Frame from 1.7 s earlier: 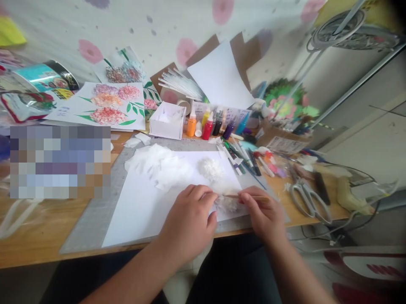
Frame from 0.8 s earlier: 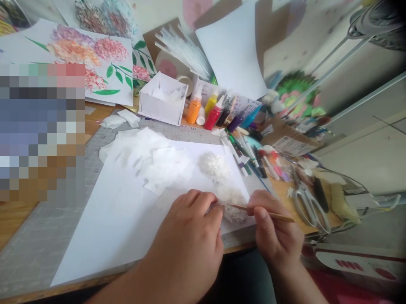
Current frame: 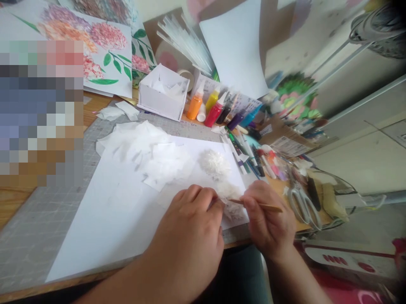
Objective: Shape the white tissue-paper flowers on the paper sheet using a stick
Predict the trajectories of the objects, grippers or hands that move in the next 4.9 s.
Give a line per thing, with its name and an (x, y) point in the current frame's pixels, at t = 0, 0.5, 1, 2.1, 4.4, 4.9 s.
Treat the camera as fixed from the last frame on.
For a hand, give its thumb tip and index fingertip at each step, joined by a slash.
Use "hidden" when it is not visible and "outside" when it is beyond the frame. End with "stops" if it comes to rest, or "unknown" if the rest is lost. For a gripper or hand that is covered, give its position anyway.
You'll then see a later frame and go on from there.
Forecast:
thin wooden stick: (255, 205) (253, 203) (247, 195) (259, 208) hidden outside
left hand: (213, 223)/(223, 214) (214, 224)/(222, 216) (203, 219)/(219, 217) (214, 216)/(225, 206) outside/(58, 272) (58, 293)/(85, 265)
right hand: (250, 198)/(242, 204) (247, 196)/(240, 203) (235, 188)/(237, 202) (271, 204)/(259, 211) unknown

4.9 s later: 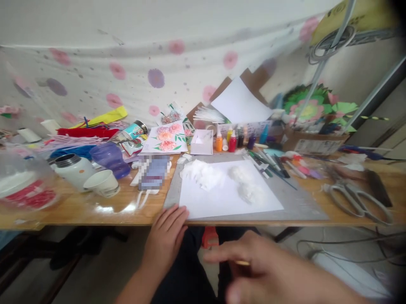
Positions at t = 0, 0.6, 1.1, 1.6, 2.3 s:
thin wooden stick: (242, 263) (242, 227) (233, 237) (241, 237) (253, 236)
pile of white tissue pieces: (202, 174) (202, 174) (197, 167) (191, 155) (193, 159)
left hand: (183, 225)/(190, 213) (197, 226)/(206, 218) (219, 195)/(223, 180) (193, 161)/(197, 158) (205, 222)/(204, 194)
right hand: (224, 279)/(212, 255) (228, 221)/(220, 212) (234, 238)/(220, 212) unknown

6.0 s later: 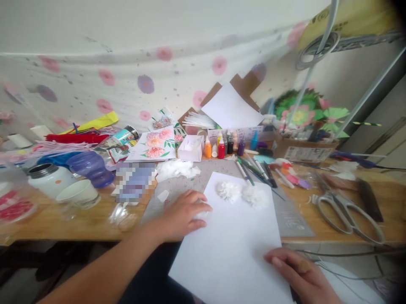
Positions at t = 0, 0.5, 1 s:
thin wooden stick: hidden (291, 225) (281, 209)
white paper sheet with tissue flowers: (233, 232) (236, 220) (237, 214)
left hand: (202, 217)/(208, 208) (186, 199)/(187, 204) (202, 232)/(209, 209)
right hand: (271, 254)/(266, 262) (266, 230)/(264, 223) (266, 214)/(263, 207)

